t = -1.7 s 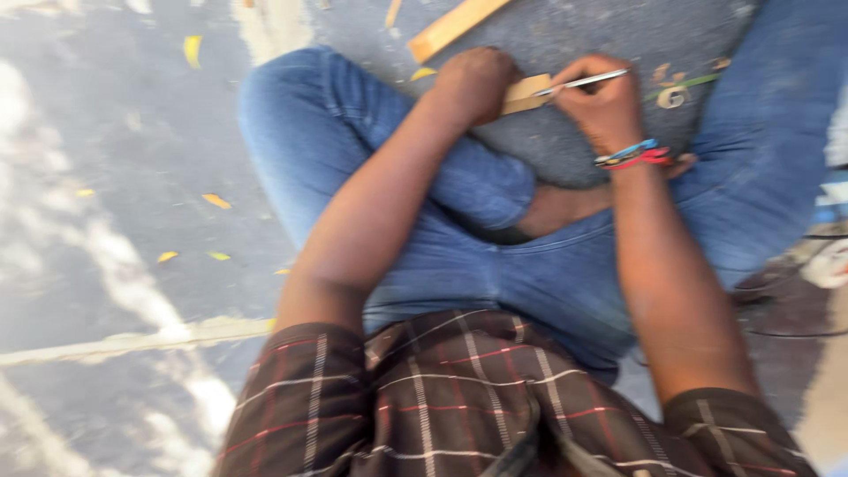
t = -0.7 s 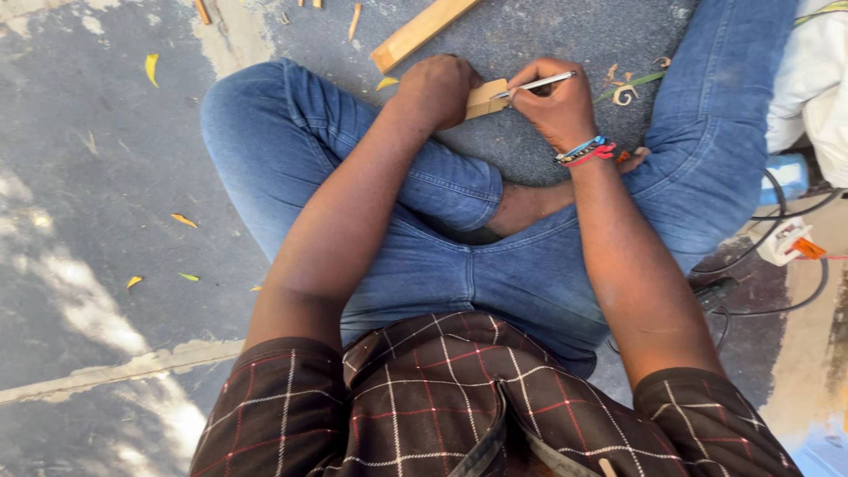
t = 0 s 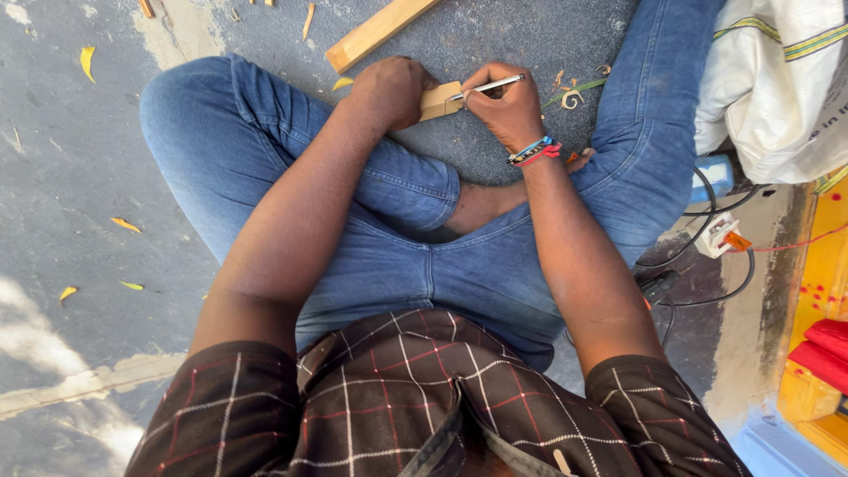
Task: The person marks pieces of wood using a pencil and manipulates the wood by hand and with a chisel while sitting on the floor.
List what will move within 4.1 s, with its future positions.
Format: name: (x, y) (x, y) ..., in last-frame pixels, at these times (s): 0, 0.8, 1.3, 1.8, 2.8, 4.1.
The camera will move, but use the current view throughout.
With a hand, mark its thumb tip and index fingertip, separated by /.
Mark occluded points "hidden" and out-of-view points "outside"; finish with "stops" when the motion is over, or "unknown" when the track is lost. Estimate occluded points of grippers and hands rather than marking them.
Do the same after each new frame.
thin silver pencil: (489, 86) (501, 62) (502, 84) (460, 117) (446, 123) (443, 126)
long thick wooden block: (380, 29) (380, 29) (400, 15) (405, 25) (397, 46) (399, 51)
short flat wooden piece: (431, 103) (412, 81) (404, 99) stops
left hand: (410, 101)/(431, 88) (405, 73)/(405, 64) (394, 46)/(381, 19) (420, 41)/(391, 15) (406, 65)/(400, 64) (406, 65)/(396, 62)
right hand: (468, 93)/(468, 93) (488, 51)/(476, 46) (488, 70)/(477, 64) (432, 103)/(428, 93) (413, 124)/(432, 109) (410, 123)/(431, 115)

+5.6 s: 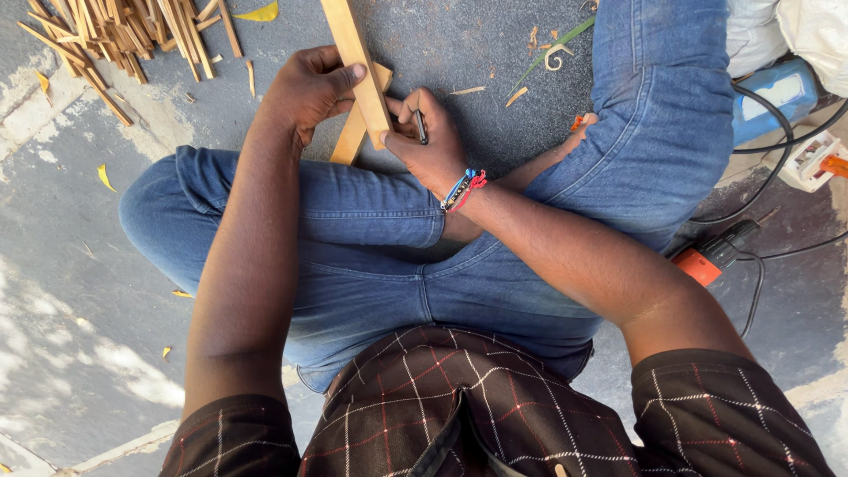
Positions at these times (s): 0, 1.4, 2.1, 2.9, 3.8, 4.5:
thin silver pencil: (420, 126) (424, 128) (426, 127) (427, 124) (424, 90) (422, 101)
right hand: (383, 135)/(404, 121) (385, 136)/(408, 124) (385, 135)/(407, 122) (387, 133)/(407, 119) (417, 71)/(413, 74) (404, 94)/(404, 94)

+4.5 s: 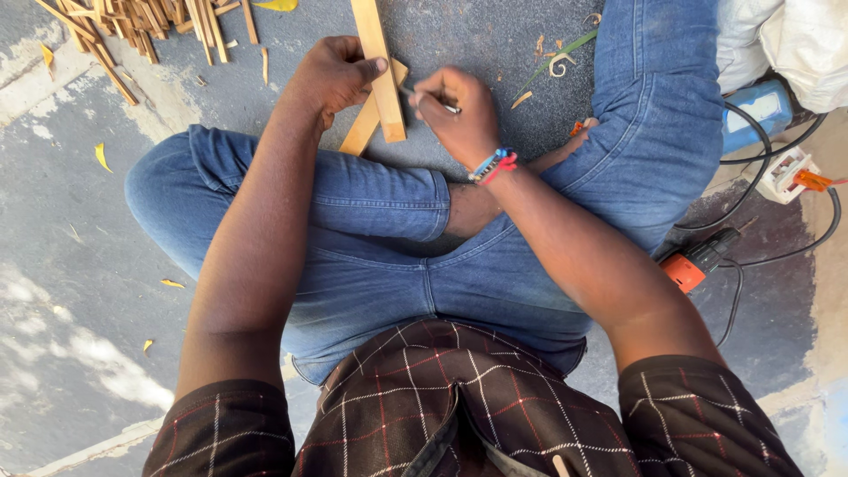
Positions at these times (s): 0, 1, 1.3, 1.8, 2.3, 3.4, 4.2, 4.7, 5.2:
thin silver pencil: (435, 102) (426, 78) (426, 79) (428, 76) (430, 75) (431, 79) (403, 70) (430, 81) (435, 74)
long thick wooden block: (378, 60) (382, 61) (382, 62) (382, 61) (383, 63) (379, 68) (298, 66) (336, 38) (341, 32)
left hand: (384, 62)/(380, 56) (388, 60)/(382, 55) (387, 61)/(382, 57) (386, 61)/(380, 55) (387, 57)/(381, 52) (395, 55)/(391, 57) (361, 20)/(353, 14) (349, 16)/(342, 5) (354, 10)/(343, 3)
right hand: (418, 94)/(418, 94) (411, 71)/(415, 67) (413, 72)/(417, 68) (415, 70)/(419, 68) (417, 68)/(421, 68) (415, 74)/(415, 74) (388, 65)/(383, 59) (408, 82)/(411, 78) (414, 71)/(414, 70)

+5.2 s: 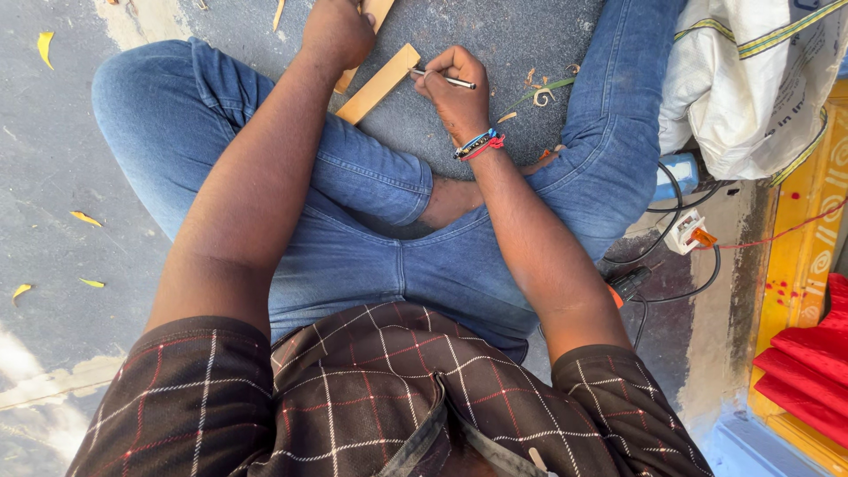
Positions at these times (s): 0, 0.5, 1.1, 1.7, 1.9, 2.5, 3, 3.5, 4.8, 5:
thin silver pencil: (444, 78) (443, 77) (450, 74) (471, 78) (481, 60) (536, 21) (541, 2) (481, 29) (457, 80) (464, 95)
long thick wooden block: (370, 24) (372, 20) (372, 18) outside (356, 2) (363, 5) (363, 5) (370, 25) (380, 52) (380, 52)
short flat wooden piece: (379, 83) (379, 83) (379, 83) (379, 83) (379, 83) (412, 77) (391, 68) (403, 99) (414, 102) (432, 83)
left hand: (370, 17)/(359, 10) (370, 15)/(358, 4) (371, 12)/(364, 10) outside outside (394, 55)/(416, 31) (386, 104)/(379, 55) (409, 57)/(389, 39) (418, 94)/(415, 50) (434, 107)/(419, 71)
right hand: (427, 72)/(428, 70) (429, 72)/(428, 72) (430, 66)/(432, 68) (451, 67)/(454, 62) (460, 50)/(462, 46) outside/(506, 3) outside/(516, 13) (476, 50)/(465, 53) (466, 94)/(470, 89) (476, 102)/(476, 97)

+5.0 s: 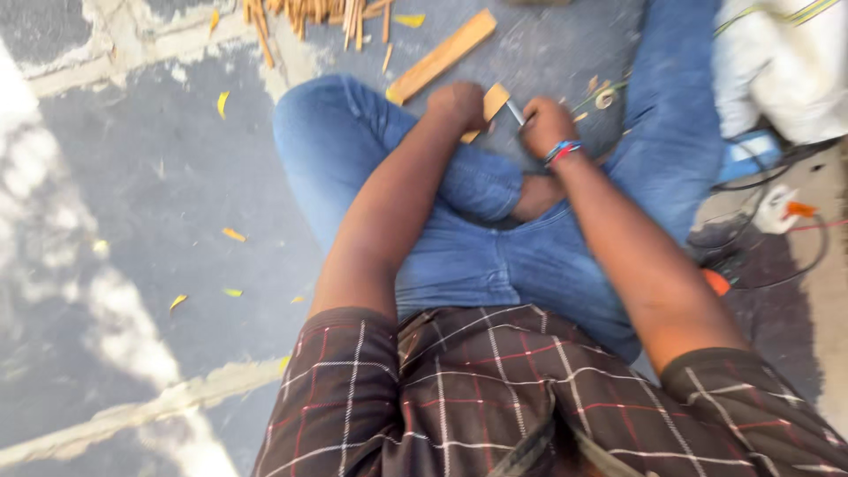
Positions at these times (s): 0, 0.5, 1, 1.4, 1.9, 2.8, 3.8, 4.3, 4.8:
thin silver pencil: (517, 115) (541, 81) (548, 76) (544, 72) (536, 80) (553, 108) stops
long thick wooden block: (443, 56) (443, 56) (446, 55) (475, 75) (476, 80) (438, 120) (471, 107) (455, 113) (448, 118)
short flat wooden piece: (486, 110) (474, 97) hidden hidden hidden hidden hidden hidden hidden
wide chisel with grey handle: hidden hidden hidden hidden hidden hidden hidden (798, 32) (766, 78)
left hand: (490, 129)/(474, 103) (471, 110)/(461, 78) (457, 43)/(448, 9) (453, 88)/(448, 71) (465, 84)/(458, 77) (456, 126)/(446, 108) (474, 120)/(470, 109) (479, 118)/(465, 103) (551, 69)/outside
right hand: (529, 121)/(528, 117) (546, 97)/(547, 85) (540, 87)/(554, 74) (532, 88)/(548, 69) (530, 102)/(544, 83) outside (744, 27)/(750, 25) (799, 35)/(826, 30) (746, 123)/(754, 110)

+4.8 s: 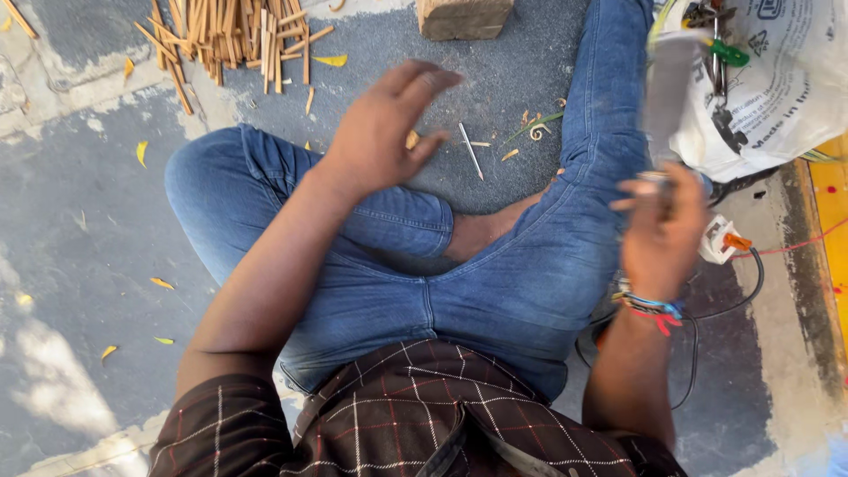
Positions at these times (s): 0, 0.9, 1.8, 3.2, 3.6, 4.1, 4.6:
long thick wooden block: (412, 139) (412, 139) (396, 146) (409, 204) (395, 211) (423, 201) (444, 151)
wide chisel with grey handle: (661, 139) (388, 163) (353, 152) (365, 163) (441, 149) (525, 124) (517, 114)
left hand: (444, 140)/(455, 78) (393, 192)/(385, 159) (372, 146)/(366, 132) (376, 162)/(378, 150) (422, 148)/(439, 132) (423, 217)/(418, 192) (426, 161)/(422, 141)
right hand: (646, 182)/(655, 168) (462, 182)/(447, 148) (425, 187)/(411, 155) (430, 195)/(434, 171) (426, 157)/(415, 141) (505, 118)/(492, 128) (495, 118)/(487, 128)

